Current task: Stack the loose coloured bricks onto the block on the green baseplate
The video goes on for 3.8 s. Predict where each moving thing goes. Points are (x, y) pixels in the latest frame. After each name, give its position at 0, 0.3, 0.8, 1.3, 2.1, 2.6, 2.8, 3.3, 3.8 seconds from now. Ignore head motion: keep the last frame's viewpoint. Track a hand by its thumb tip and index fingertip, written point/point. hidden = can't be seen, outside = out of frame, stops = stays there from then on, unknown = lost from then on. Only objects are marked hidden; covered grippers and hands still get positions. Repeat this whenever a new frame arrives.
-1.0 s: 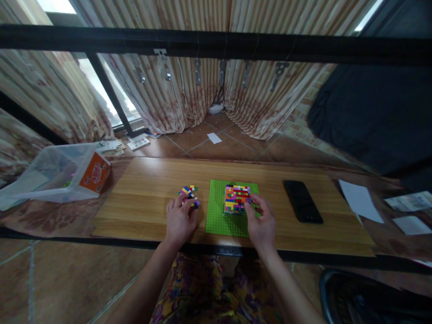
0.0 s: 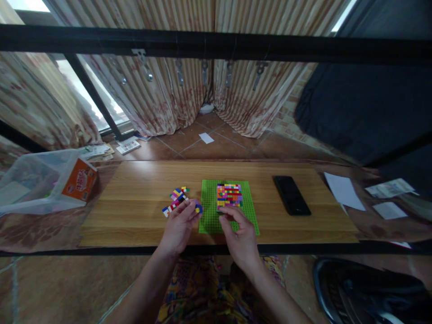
small yellow brick: (197, 211) (203, 217) (214, 213) (218, 217) (221, 198) (220, 197) (219, 198) (220, 196) hidden
blue brick: (200, 208) (208, 215) (209, 215) (214, 222) (203, 221) stops
lilac brick: hidden (203, 210) (205, 215) (209, 220) (198, 218) (199, 218) (198, 218) (198, 218) (194, 220)
left hand: (196, 204)/(197, 202) (201, 210)/(203, 205) (215, 220)/(214, 218) (215, 225)/(217, 228) (203, 221)/(201, 227) stops
right hand: (224, 218)/(219, 211) (212, 223)/(209, 212) (218, 218)/(213, 215) (218, 219)/(215, 223) (223, 196)/(222, 199) (222, 195)/(221, 197) (222, 196)/(223, 193) (223, 194)/(225, 194) (205, 224)/(203, 222)

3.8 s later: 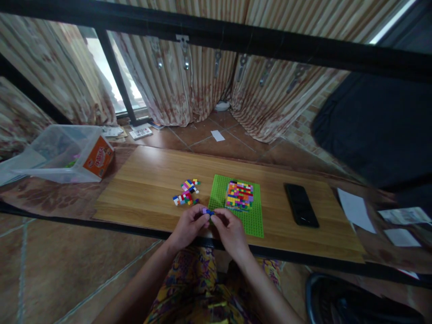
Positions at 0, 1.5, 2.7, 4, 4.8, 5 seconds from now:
blue brick: (211, 212) hidden hidden hidden (236, 216) (242, 217)
lilac brick: (205, 212) hidden (225, 204) (225, 204) (221, 213) (225, 214)
left hand: (212, 215)/(209, 218) (223, 212)/(231, 193) (225, 212)/(232, 191) (225, 212)/(232, 190) (228, 216)/(226, 212) (233, 219)/(231, 217)
right hand: (214, 217)/(212, 215) (231, 189)/(231, 193) (232, 186)/(231, 187) (232, 187)/(232, 186) (240, 217)/(237, 213) (236, 219)/(232, 214)

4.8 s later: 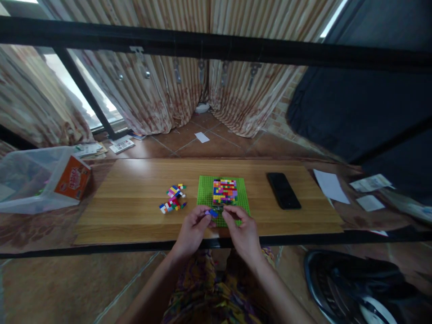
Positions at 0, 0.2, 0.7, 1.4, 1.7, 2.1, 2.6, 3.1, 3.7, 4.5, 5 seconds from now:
blue brick: (214, 213) (219, 213) (226, 214) (219, 190) (218, 188) (218, 188) (218, 188) hidden hidden hidden hidden
lilac brick: (207, 213) (211, 214) (215, 219) (214, 205) (215, 204) (215, 204) (210, 195) (215, 193) (216, 192) (215, 191) hidden
left hand: (213, 215)/(212, 212) (218, 217)/(216, 215) (218, 222)/(217, 223) (216, 208)/(216, 209) (217, 207)/(217, 208) (216, 207)/(218, 208) (211, 198)/(211, 195) (215, 196)/(214, 195) (216, 196)/(215, 195) (215, 191)/(215, 195) (208, 195)/(209, 203)
right hand: (225, 213)/(222, 210) (221, 216)/(217, 213) (225, 214)/(221, 217) (222, 193)/(221, 193) (228, 189)/(231, 184) (221, 188)/(234, 178) stops

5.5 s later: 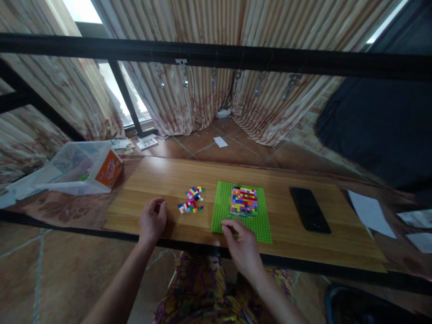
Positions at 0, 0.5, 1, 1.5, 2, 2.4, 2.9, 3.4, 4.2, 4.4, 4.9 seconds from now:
small dark purple brick: (199, 209) (199, 209) (206, 226) (225, 233) (240, 228) (247, 211) (238, 200) (238, 201) (244, 200) hidden hidden
small green brick: (202, 208) (202, 210) (205, 227) (222, 236) (230, 232) (213, 219) (212, 221) (212, 222) (214, 218) (226, 224) (240, 219)
left hand: (166, 203)/(166, 203) (168, 204)/(172, 203) (192, 221)/(193, 220) (225, 236)/(222, 236) (231, 234)/(228, 232) (215, 224)/(216, 222) (214, 224)/(217, 222) (213, 224)/(216, 221) (216, 223)/(217, 218) (226, 227)/(225, 223) (234, 222)/(234, 223)
right hand: (227, 226)/(221, 225) (204, 211)/(198, 210) (211, 229)/(205, 227) (223, 237)/(222, 235) (238, 230)/(234, 229) (247, 215)/(242, 212) (239, 204)/(236, 205) (238, 202)/(239, 201) (243, 204)/(242, 202) (236, 224)/(230, 220) (243, 219)/(239, 219)

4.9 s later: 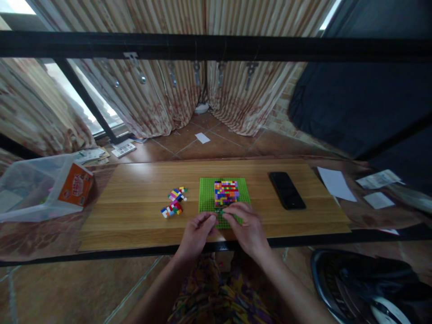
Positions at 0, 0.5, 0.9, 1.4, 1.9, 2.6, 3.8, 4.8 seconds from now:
small green brick: (221, 213) (222, 199) (222, 199) hidden hidden hidden hidden hidden
small red brick: hidden hidden hidden hidden hidden hidden (207, 211) (216, 211)
small yellow brick: hidden hidden hidden (182, 189) (182, 189) (183, 189) hidden (212, 209)
green and white brick piece: hidden hidden hidden (185, 190) (185, 190) (186, 190) (205, 205) hidden
left hand: (216, 217)/(217, 218) (217, 214)/(217, 198) (218, 215)/(217, 197) (217, 218)/(219, 198) (173, 199)/(173, 190) (182, 195)/(182, 188) (204, 207)/(203, 202) (216, 213)/(214, 213)
right hand: (225, 213)/(221, 213) (223, 198)/(222, 198) (224, 198)/(222, 199) (224, 205)/(220, 202) (226, 213)/(222, 208) (226, 224)/(223, 222) (205, 214)/(205, 205) (218, 211)/(215, 211)

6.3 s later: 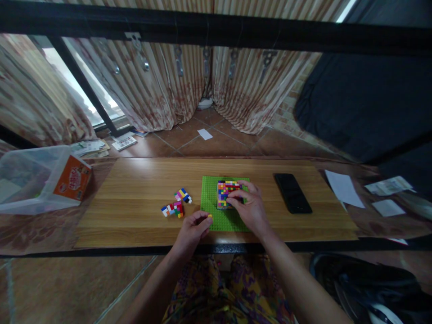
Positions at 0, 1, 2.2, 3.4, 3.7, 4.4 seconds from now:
small yellow brick: (210, 216) (216, 217) (225, 203) hidden hidden hidden
green and white brick piece: hidden hidden hidden (206, 221) (209, 220) (217, 224)
left hand: (216, 218)/(212, 220) (219, 218)/(218, 219) (227, 217)/(227, 203) (192, 200)/(211, 201) (191, 200)/(213, 199) (218, 222)/(217, 231)
right hand: (229, 198)/(229, 198) (239, 203)/(236, 199) (230, 201)/(232, 197) (232, 203)/(230, 199) (209, 225)/(208, 222) (220, 226)/(216, 230)

